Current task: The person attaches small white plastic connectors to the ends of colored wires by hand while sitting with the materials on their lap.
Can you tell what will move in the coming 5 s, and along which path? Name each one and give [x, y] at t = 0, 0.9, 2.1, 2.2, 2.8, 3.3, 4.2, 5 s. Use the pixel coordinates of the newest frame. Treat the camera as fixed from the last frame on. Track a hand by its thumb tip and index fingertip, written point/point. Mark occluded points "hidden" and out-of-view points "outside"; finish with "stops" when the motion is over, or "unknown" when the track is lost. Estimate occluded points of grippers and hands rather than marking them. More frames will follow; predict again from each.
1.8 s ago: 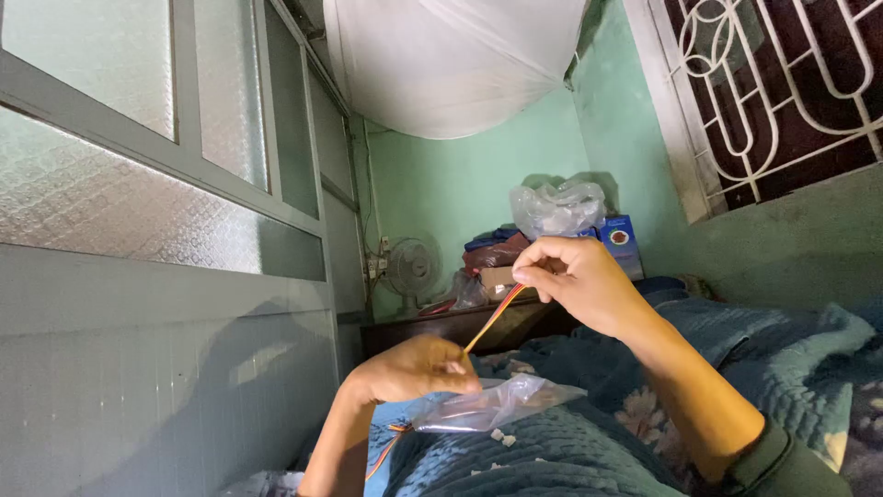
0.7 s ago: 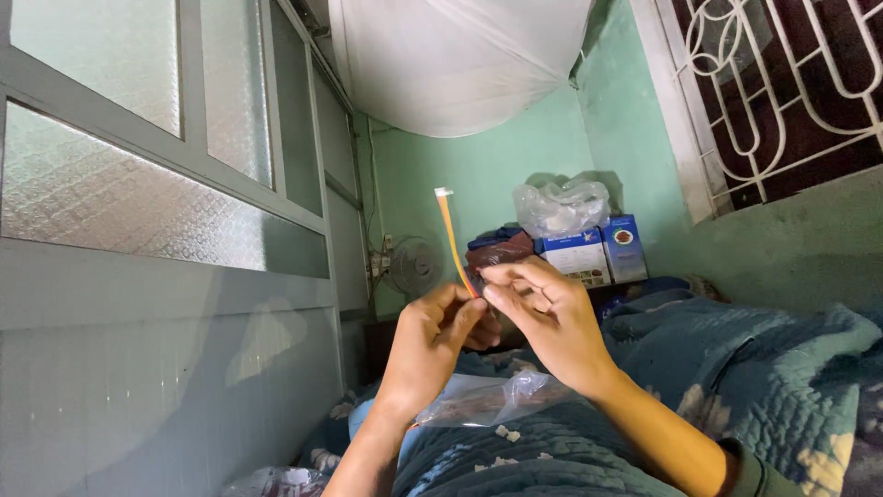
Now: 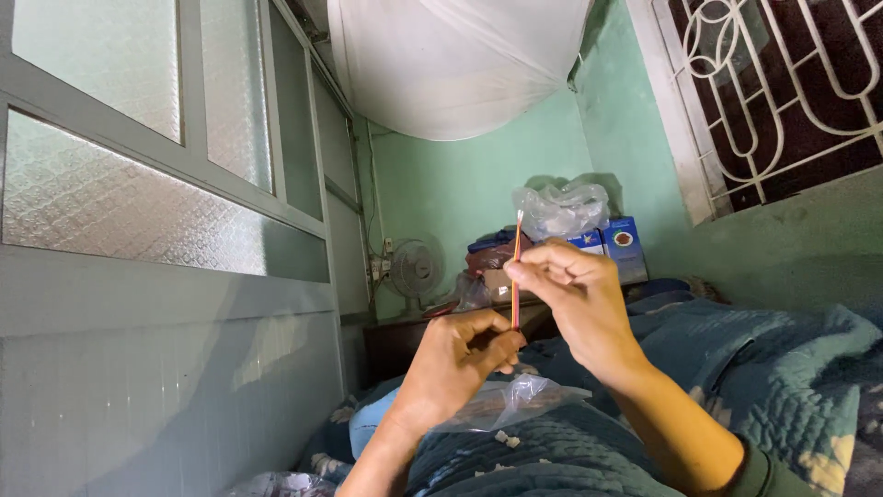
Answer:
red, yellow and black wire harness: [516, 280] [520, 343] [520, 345] [521, 350] [499, 282] [574, 344] [568, 339] [571, 332]
left hand: [518, 342]/[516, 354] [499, 278]/[500, 285] [492, 272]/[496, 277] [498, 282]/[496, 283] [494, 275]/[488, 286] [504, 422]/[511, 417] [502, 443]/[513, 449] [478, 294]/[486, 297]
right hand: [514, 274]/[508, 269] [497, 295]/[509, 311] [501, 293]/[511, 313] [500, 298]/[511, 313] [502, 284]/[499, 292] [518, 308]/[520, 318] [519, 305]/[529, 314] [524, 296]/[527, 302]

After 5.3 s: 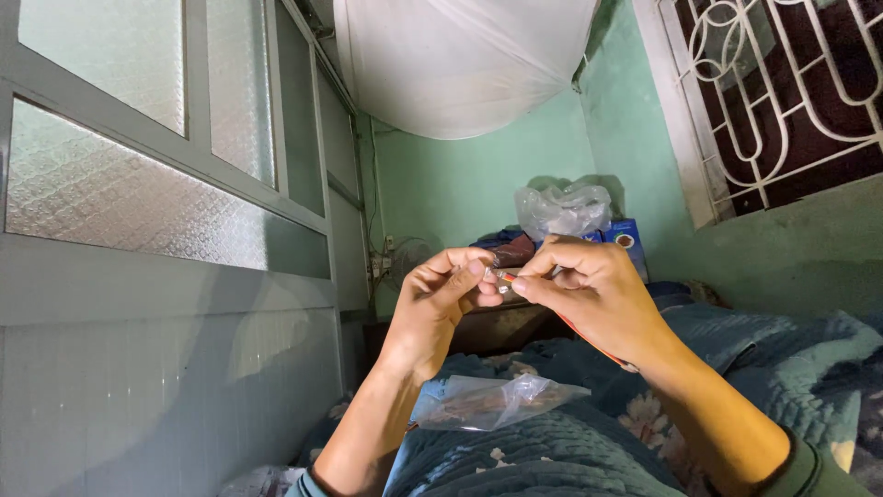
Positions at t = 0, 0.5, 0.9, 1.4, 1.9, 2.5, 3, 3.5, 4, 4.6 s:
red, yellow and black wire harness: [567, 323] [563, 320] [565, 319] [567, 328] [513, 274] [510, 278] [544, 307] [506, 277] [510, 267] [537, 346]
left hand: [482, 262]/[492, 260] [486, 259]/[494, 258] [491, 263]/[496, 258] [492, 277]/[498, 265] [489, 274]/[497, 261] [489, 276]/[497, 266] [515, 436]/[526, 438] [523, 313]/[532, 322] [517, 331]/[527, 335] [495, 305]/[489, 286]
right hand: [519, 290]/[522, 294] [521, 285]/[522, 296] [517, 286]/[523, 294] [518, 282]/[525, 295] [511, 270]/[523, 295] [517, 288]/[518, 292] [529, 251]/[517, 256] [507, 266]/[491, 270] [509, 293]/[503, 291] [511, 289]/[516, 297]

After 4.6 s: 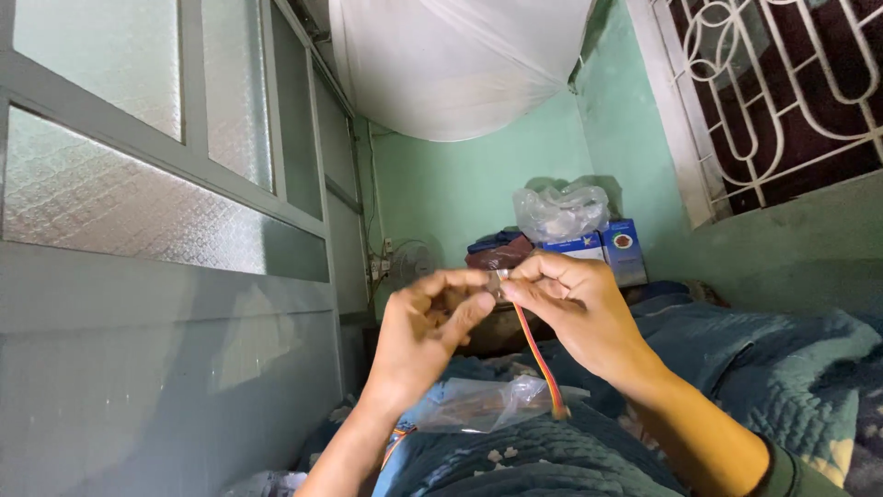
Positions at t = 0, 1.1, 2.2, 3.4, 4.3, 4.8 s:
red, yellow and black wire harness: [534, 348] [579, 341] [574, 333] [560, 327] [568, 331] [560, 327]
small white plastic connector: hidden hidden [482, 322] [483, 280] stops
left hand: [491, 308]/[486, 289] [496, 459]/[520, 456] [474, 320]/[483, 312] [475, 269]/[487, 270] [478, 287]/[487, 270] [477, 283]/[485, 269]

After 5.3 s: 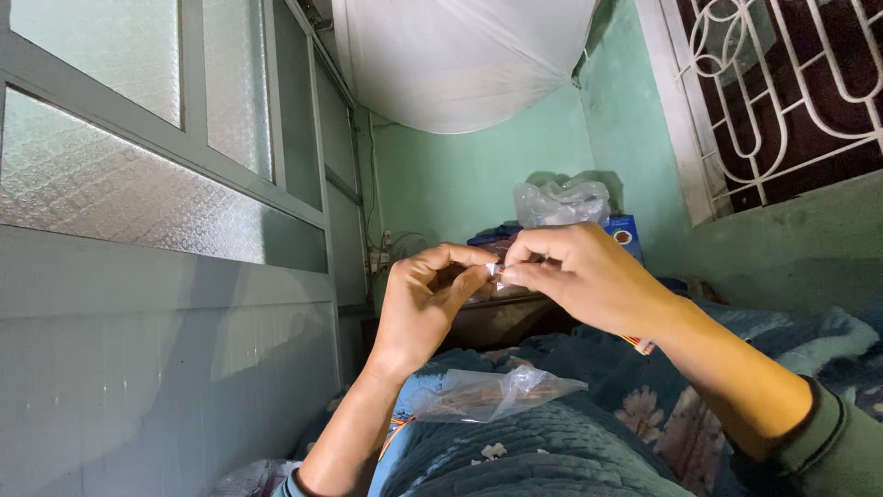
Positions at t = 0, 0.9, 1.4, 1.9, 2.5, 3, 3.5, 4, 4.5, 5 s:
red, yellow and black wire harness: [574, 312] [573, 306] [572, 310] [564, 317] [453, 314] hidden hidden hidden hidden hidden
red, yellow and black wire harness: hidden hidden hidden hidden hidden hidden [482, 363] [473, 336] [490, 264] [462, 252]
red, yellow and black wire harness: hidden hidden hidden hidden hidden hidden [486, 366] [476, 340] [495, 264] [494, 263]
left hand: [485, 274]/[496, 261] [481, 271]/[489, 262] [484, 275]/[496, 264] [493, 265]/[500, 275] [403, 245]/[420, 259] [330, 456]/[328, 461] [384, 416]/[380, 417] [448, 357]/[442, 352] [483, 331]/[488, 323] [456, 305]/[457, 310]
right hand: [514, 280]/[526, 288] [518, 288]/[532, 286] [516, 277]/[515, 284] [509, 274]/[516, 285] [499, 289]/[505, 315] [526, 377]/[515, 380] [514, 359]/[519, 357] [497, 350]/[509, 352] [487, 282]/[492, 285] [493, 286]/[491, 284]

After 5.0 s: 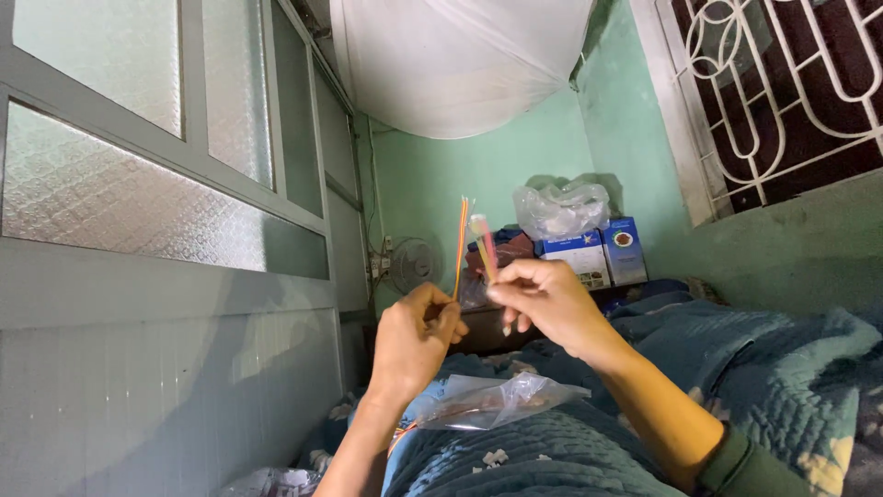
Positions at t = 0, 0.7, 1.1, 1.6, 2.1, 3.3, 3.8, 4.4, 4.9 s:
red, yellow and black wire harness: [459, 258] [490, 260] [491, 256] [505, 274] [509, 337] [559, 335] [566, 338] stops
left hand: [454, 312]/[455, 316] [480, 323]/[488, 325] [479, 320]/[479, 324] [494, 344]/[493, 348] [490, 273]/[486, 269] [500, 375]/[506, 361] [507, 467]/[528, 458] [506, 461]/[513, 457] [513, 439]/[525, 432]
right hand: [491, 292]/[489, 289] [491, 283]/[475, 289] [481, 307]/[479, 305] [508, 258]/[503, 251] [486, 293]/[498, 305] [512, 296]/[513, 302] [514, 302]/[523, 311] stops

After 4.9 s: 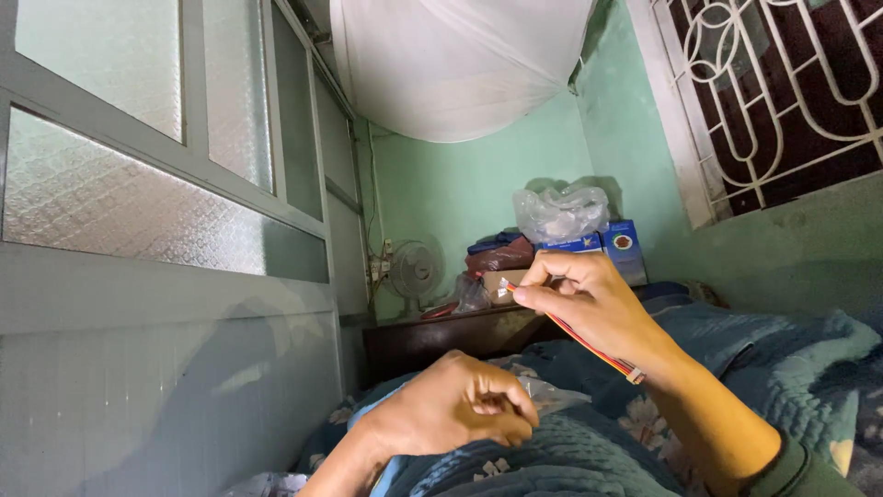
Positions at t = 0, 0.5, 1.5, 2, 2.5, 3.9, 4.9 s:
red, yellow and black wire harness: [570, 333] [565, 327] [562, 327] [566, 334] [564, 325] [569, 312] [567, 315]
small white plastic connector: hidden [476, 289] [486, 279] stops
left hand: [514, 437]/[526, 431] [467, 285]/[474, 279] [480, 268]/[491, 266] [483, 287]/[490, 271] [480, 283]/[489, 272] stops
right hand: [520, 297]/[525, 306] [514, 298]/[521, 303] [505, 295]/[514, 302] [519, 294]/[516, 301] [507, 282]/[518, 302] [504, 278]/[504, 285] [509, 294]/[512, 294]

